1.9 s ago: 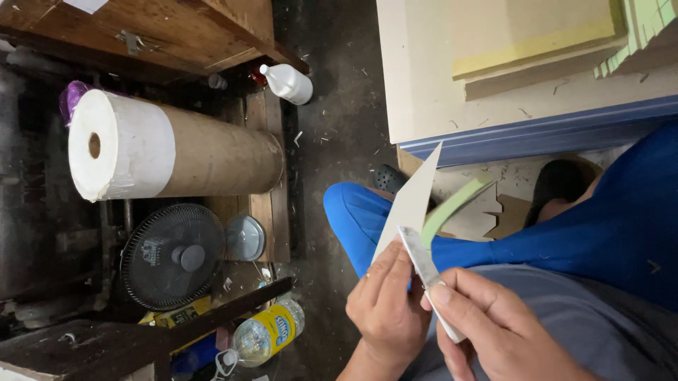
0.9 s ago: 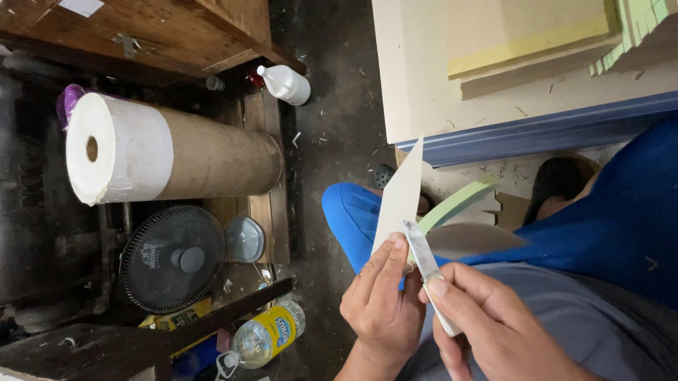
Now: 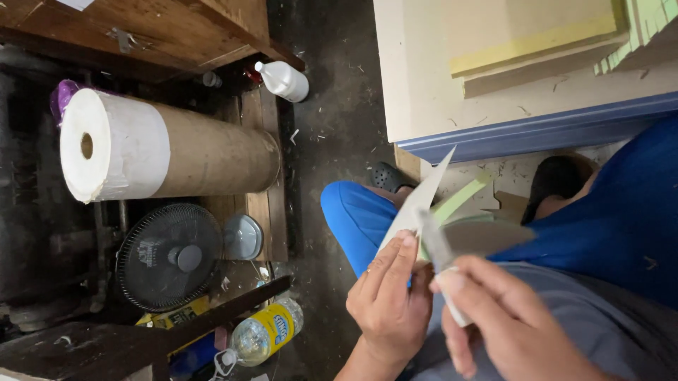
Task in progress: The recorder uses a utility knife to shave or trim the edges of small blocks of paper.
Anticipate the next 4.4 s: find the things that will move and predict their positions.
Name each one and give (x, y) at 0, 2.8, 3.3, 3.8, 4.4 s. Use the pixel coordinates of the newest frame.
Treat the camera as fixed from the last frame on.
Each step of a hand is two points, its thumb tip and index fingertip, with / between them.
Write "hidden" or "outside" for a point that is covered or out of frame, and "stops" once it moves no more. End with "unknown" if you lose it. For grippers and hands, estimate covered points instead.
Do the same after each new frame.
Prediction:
white-handled utility knife: (443, 265) hidden hidden hidden (562, 244)

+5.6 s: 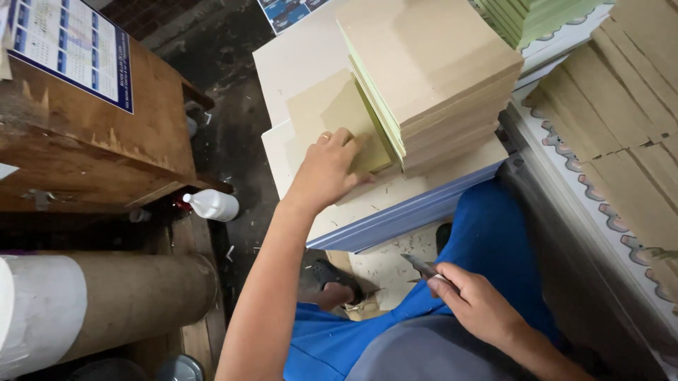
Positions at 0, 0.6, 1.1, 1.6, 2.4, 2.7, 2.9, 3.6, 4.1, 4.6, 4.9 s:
white-handled utility knife: (429, 272) (430, 276) (381, 303) (362, 338) (344, 354) (345, 350) (360, 350) (351, 352) (328, 349) (332, 348) (338, 348)
green-edged paper pad with tan cover: (339, 120) (328, 136) (253, 318) (264, 345) (307, 338) (316, 325) (308, 329) (307, 330) (317, 330) (304, 329) (306, 323)
left hand: (373, 180)/(363, 141) (317, 170)/(309, 152) (256, 340)/(259, 322) (284, 360)/(275, 340) (316, 364)/(309, 339) (318, 355)/(311, 332) (317, 356)/(308, 329) (318, 351)/(308, 328) (324, 353)/(314, 328) (320, 350)/(309, 323) (315, 349)/(299, 320)
right hand: (432, 282)/(436, 286) (437, 288)/(431, 292) (394, 305)/(390, 310) (374, 341)/(377, 349) (358, 361)/(364, 373) (360, 356)/(359, 366) (374, 357)/(375, 366) (365, 357)/(365, 366) (341, 356)/(338, 373) (345, 355)/(339, 369) (351, 356)/(345, 367)

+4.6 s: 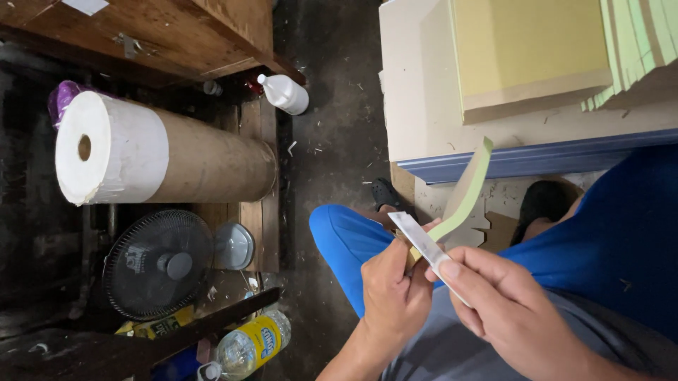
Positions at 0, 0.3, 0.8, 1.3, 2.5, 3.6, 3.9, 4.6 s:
white-handled utility knife: (436, 258) (442, 261) (447, 281) (451, 275) (464, 281) (458, 267) (476, 286) (464, 296)
green-edged paper pad with tan cover: (459, 212) (464, 206) (441, 198) (460, 204) (477, 228) (495, 231) (473, 216) (449, 201)
left hand: (428, 254)/(433, 222) (423, 251)/(424, 214) (420, 249)/(410, 213) (439, 254)/(420, 216) (437, 267)/(447, 233) (452, 271)/(454, 249) (433, 260)/(438, 220) (428, 247)/(417, 204)
right hand: (452, 268)/(435, 280) (457, 272)/(440, 282) (459, 295)/(449, 304) (463, 290)/(450, 297) (479, 289)/(472, 307) (480, 276)/(475, 293) (492, 290)/(485, 308) (471, 310)/(474, 333)

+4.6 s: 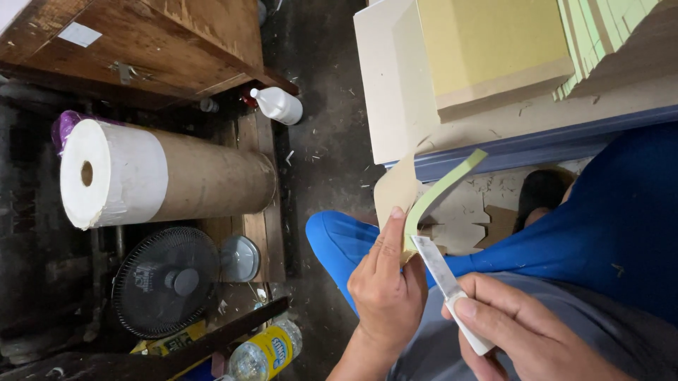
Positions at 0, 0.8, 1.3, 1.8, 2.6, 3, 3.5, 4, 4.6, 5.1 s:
white-handled utility knife: (452, 292) (454, 285) (460, 293) (455, 289) (444, 270) (444, 264) (443, 262) stops
green-edged paper pad with tan cover: (426, 201) (437, 203) (436, 199) (438, 199) (441, 202) (445, 204) stops
left hand: (411, 248)/(393, 208) (424, 253)/(405, 215) (418, 245)/(404, 210) (420, 248)/(405, 210) (433, 257)/(409, 216) (437, 257)/(412, 217) (438, 257)/(412, 213) (440, 261)/(416, 220) (434, 257)/(413, 218) (439, 262)/(416, 219)
right hand: (460, 305)/(466, 328) (462, 302)/(453, 310) (471, 306)/(463, 312) (461, 301)/(459, 315) (452, 280)/(438, 293) (450, 276)/(444, 291) (447, 272)/(439, 289) (449, 265)/(439, 284) (450, 270)/(432, 281) (452, 268)/(434, 281)

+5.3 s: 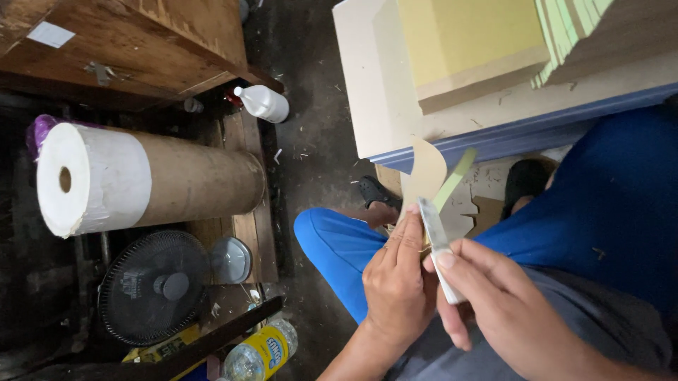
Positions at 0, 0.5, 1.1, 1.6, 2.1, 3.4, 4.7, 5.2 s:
white-handled utility knife: (441, 250) (508, 214) (447, 260) (471, 233) (498, 135) (484, 117) (408, 236) (412, 246)
green-edged paper pad with tan cover: (443, 193) (441, 206) (432, 202) (435, 236) (446, 208) (370, 213) (428, 213) (424, 212)
left hand: (434, 252)/(412, 210) (428, 243)/(418, 209) (433, 259)/(432, 230) (435, 247)/(419, 206) (403, 251)/(408, 208) (338, 245)/(327, 235) (395, 247)/(389, 231) (393, 249)/(387, 237)
right hand: (449, 261)/(432, 275) (501, 237)/(487, 234) (434, 253)/(437, 240) (448, 238)/(435, 207) (479, 137)/(462, 140) (479, 139)/(484, 132) (421, 236)/(418, 265) (435, 251)/(430, 274)

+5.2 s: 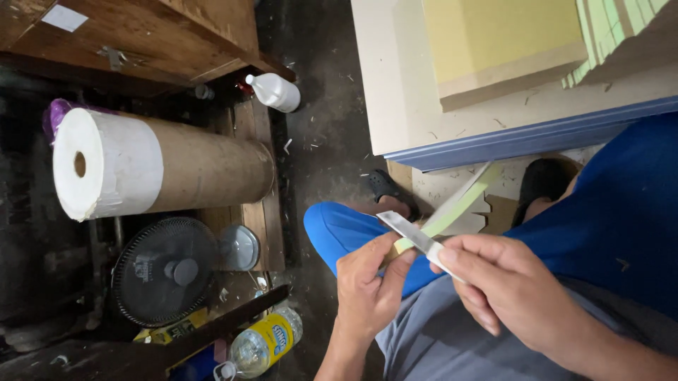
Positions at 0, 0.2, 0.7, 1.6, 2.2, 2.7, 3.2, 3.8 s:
white-handled utility knife: (431, 249) (441, 259) (431, 258) (438, 271) (452, 284) (441, 276) (437, 270) (513, 223)
green-edged paper pad with tan cover: (447, 215) (453, 220) (453, 217) (447, 211) (424, 201) (428, 200) (434, 206) (441, 218)
left hand: (412, 251)/(406, 239) (410, 254)/(406, 237) (406, 254)/(404, 241) (402, 258)/(401, 231) (394, 243)/(386, 218) (401, 249)/(394, 221) (410, 255)/(402, 224) (418, 250)/(407, 227)
right hand: (455, 255)/(448, 279) (458, 262)/(451, 283) (451, 259)/(441, 278) (461, 280)/(454, 292) (467, 299)/(460, 308) (451, 294)/(441, 299) (446, 284)/(431, 292) (507, 249)/(500, 247)

